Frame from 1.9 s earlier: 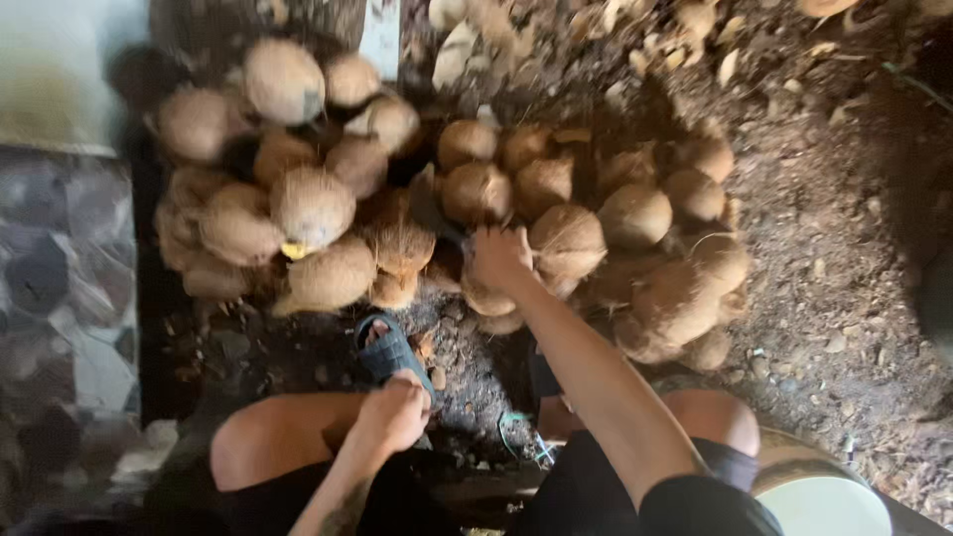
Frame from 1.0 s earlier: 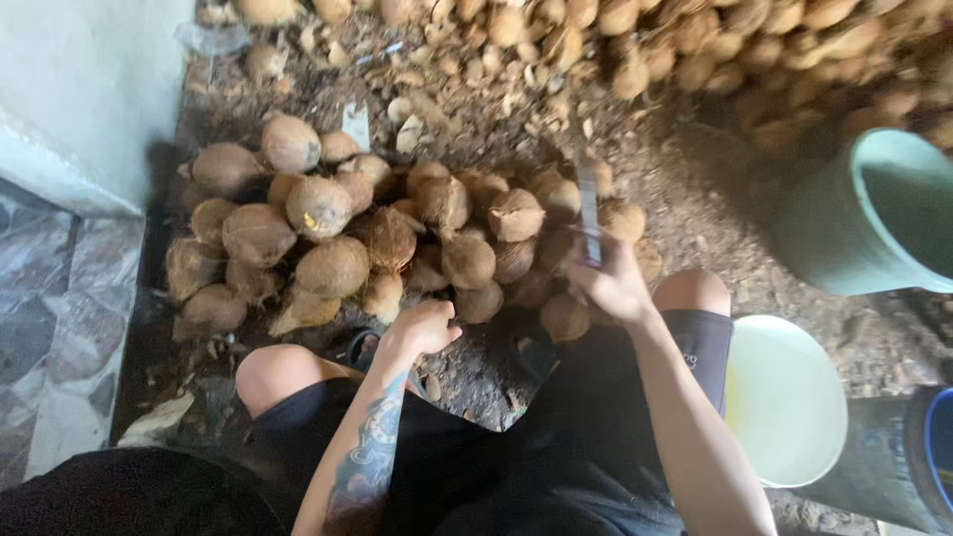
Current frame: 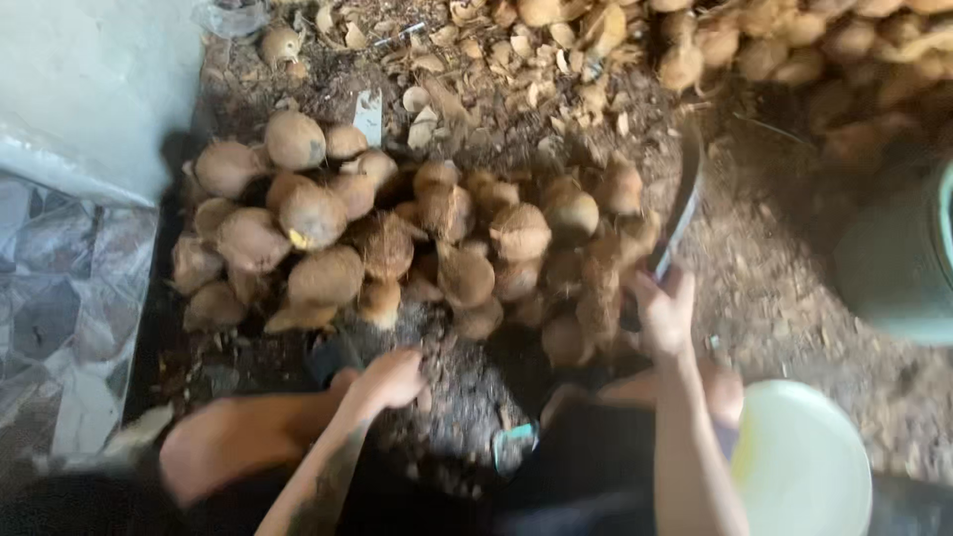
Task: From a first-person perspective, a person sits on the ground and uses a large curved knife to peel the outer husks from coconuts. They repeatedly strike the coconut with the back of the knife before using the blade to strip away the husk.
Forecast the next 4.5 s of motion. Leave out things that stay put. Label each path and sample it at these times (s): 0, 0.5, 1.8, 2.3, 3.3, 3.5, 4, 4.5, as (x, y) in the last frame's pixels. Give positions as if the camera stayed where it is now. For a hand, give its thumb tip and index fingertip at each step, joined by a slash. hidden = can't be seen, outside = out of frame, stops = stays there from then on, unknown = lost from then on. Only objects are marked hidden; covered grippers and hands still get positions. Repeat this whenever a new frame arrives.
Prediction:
large curved knife: (682, 208) (711, 272) (631, 483) (480, 389) (526, 340) (527, 349) (531, 323) (519, 357)
brown coconut: (465, 275) (466, 273) (423, 383) (422, 371) (418, 398) (422, 390) (409, 374) (437, 385)
left hand: (422, 386)/(419, 373) (499, 281)/(430, 274) (388, 355)/(409, 348) (385, 349)/(399, 344) (377, 361)/(416, 352) (375, 363)/(424, 354) (367, 359)/(399, 347) (405, 347)/(419, 342)
right hand: (630, 280)/(628, 285) (647, 321)/(646, 325) (500, 529)/outside (478, 462)/(481, 477) (460, 388)/(479, 383) (465, 384)/(487, 385) (486, 356)/(499, 344) (473, 389)/(484, 392)

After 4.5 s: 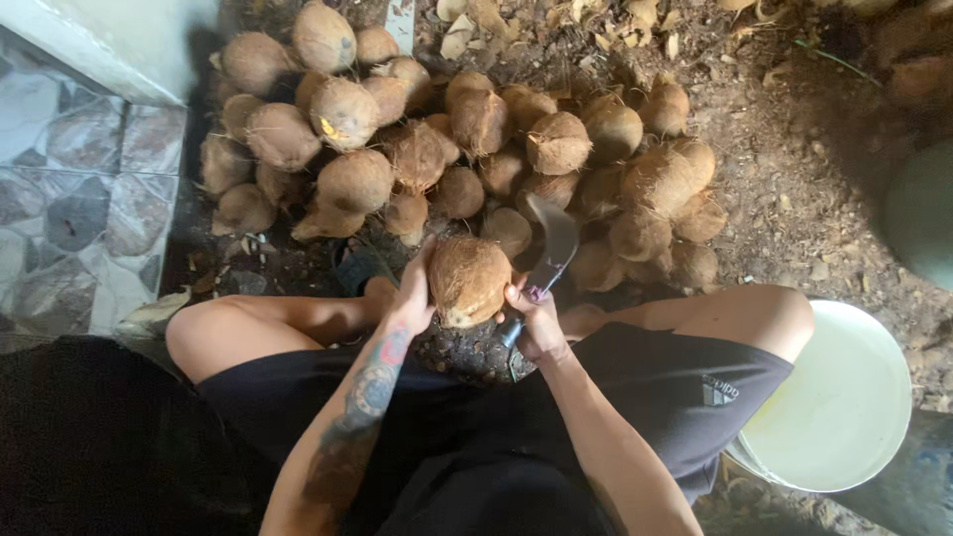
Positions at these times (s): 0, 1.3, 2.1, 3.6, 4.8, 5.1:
large curved knife: (552, 258) (563, 307) (525, 342) (633, 383) (515, 338) (579, 308)
brown coconut: (468, 280) (434, 260) (435, 263) (435, 259) (439, 260) (442, 272)
left hand: (440, 228)/(451, 237) (391, 247)/(409, 244) (389, 249)/(417, 245) (395, 239)/(427, 233) (395, 237)/(426, 231) (399, 251)/(411, 237)
right hand: (503, 287)/(513, 292) (501, 373)/(506, 397) (497, 366)/(505, 395) (522, 388)/(536, 398) (511, 373)/(522, 404) (543, 382)/(534, 374)

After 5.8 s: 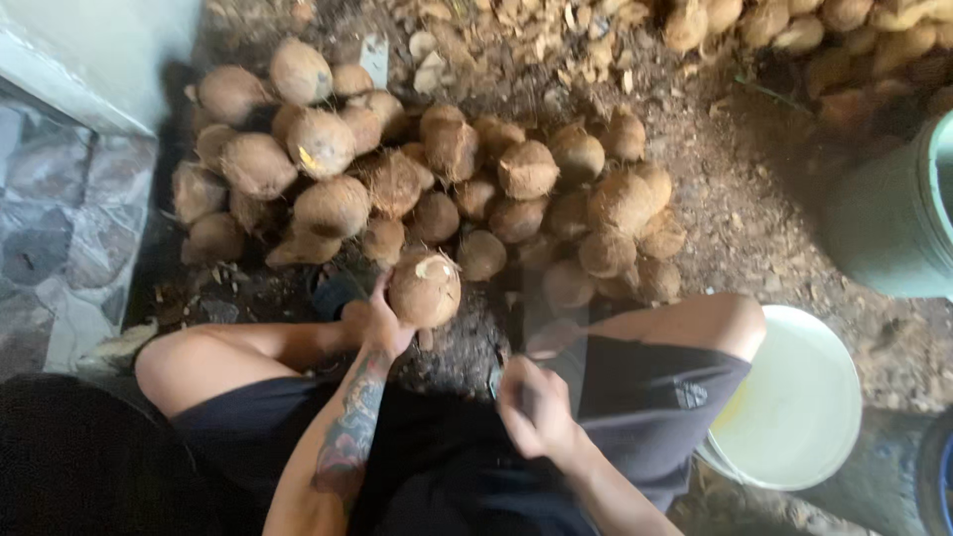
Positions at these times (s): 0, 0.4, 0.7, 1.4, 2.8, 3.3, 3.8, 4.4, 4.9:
large curved knife: (551, 335) (582, 314) (492, 372) (507, 328) (561, 420) (542, 327) (482, 337) (484, 345) (685, 479)
left hand: (387, 271)/(404, 261) (385, 271)/(413, 265) (376, 263)/(403, 258) (386, 259)/(426, 255) (405, 269)/(437, 270) (401, 274)/(433, 276) (400, 275)/(422, 271) (385, 278)/(407, 274) (391, 276)/(413, 278)
right hand: (510, 391)/(513, 397) (522, 397)/(519, 424) (495, 410)/(501, 410) (508, 387)/(517, 405) (510, 410)/(521, 425) (520, 395)/(530, 412) (494, 404)/(496, 406) (488, 395)/(497, 415) (510, 435)/(514, 432)

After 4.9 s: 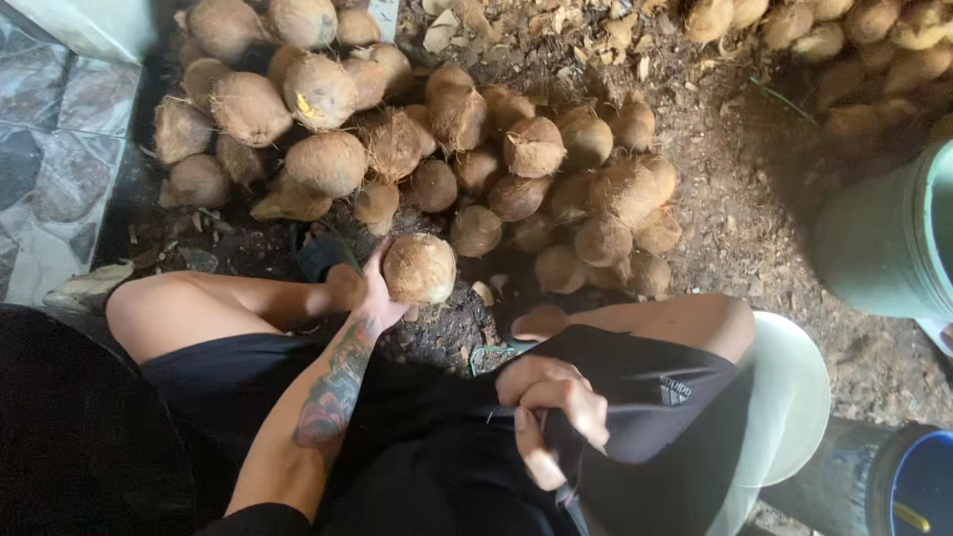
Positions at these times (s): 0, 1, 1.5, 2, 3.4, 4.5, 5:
large curved knife: (677, 469) (485, 296) (491, 319) (602, 433) (471, 333) (465, 322) (578, 394)
left hand: (387, 238)/(409, 242) (375, 224)/(416, 227) (368, 232)/(390, 234) (381, 236)/(400, 232) (407, 257)/(409, 241) (386, 234)/(404, 234) (396, 233)/(411, 237)
right hand: (504, 411)/(508, 408) (478, 355)/(491, 366) (484, 361)/(500, 393) (512, 388)/(493, 373) (453, 409)/(468, 408) (482, 369)/(483, 364) (485, 367)/(498, 371)

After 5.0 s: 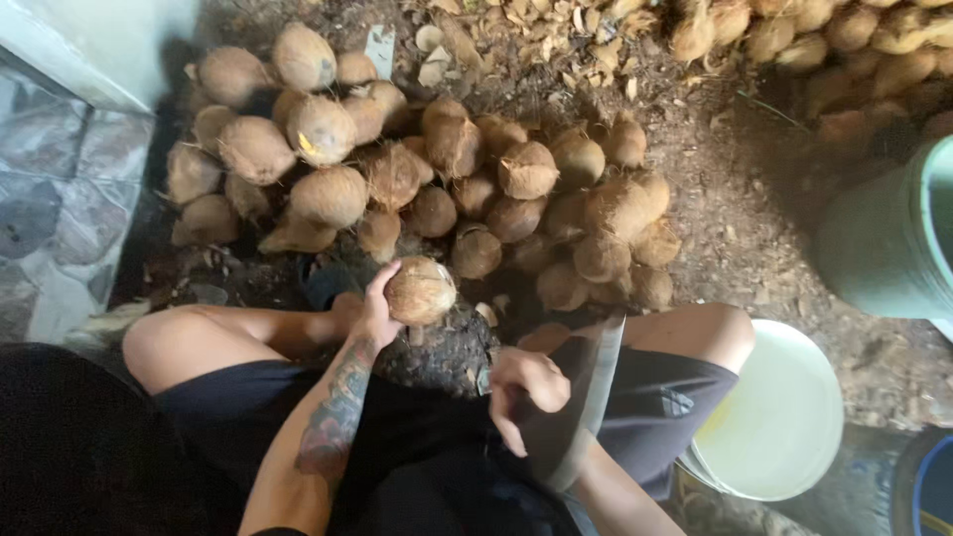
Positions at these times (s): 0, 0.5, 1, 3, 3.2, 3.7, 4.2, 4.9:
large curved knife: (581, 409) (575, 307) (486, 322) (617, 450) (502, 351) (466, 336) (583, 403) (500, 356)
right hand: (487, 386)/(500, 390) (500, 379)/(504, 380) (479, 403)/(487, 422) (507, 400)/(515, 399) (499, 390)/(508, 413) (484, 383)/(492, 378) (513, 389)/(513, 417) (491, 389)/(505, 407)

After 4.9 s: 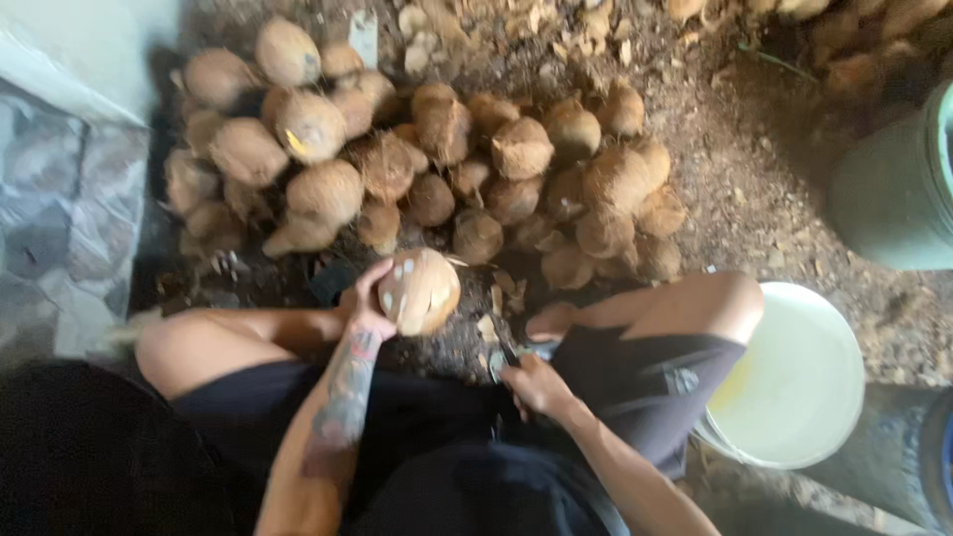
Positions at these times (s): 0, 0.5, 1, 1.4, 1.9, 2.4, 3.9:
large curved knife: (505, 344) (478, 324) (629, 308) (510, 322) (502, 343) (501, 336) (536, 311)
left hand: (389, 262)/(401, 267) (405, 263)/(423, 273) (416, 290)/(393, 261) (392, 264)/(413, 266) (392, 254)/(406, 255) (390, 252)/(411, 251) (389, 254)/(409, 265)
right hand: (497, 378)/(513, 395) (501, 380)/(515, 386) (515, 389)/(521, 402) (509, 380)/(519, 406) (500, 377)/(510, 386) (515, 362)/(514, 379) (505, 371)/(508, 397)

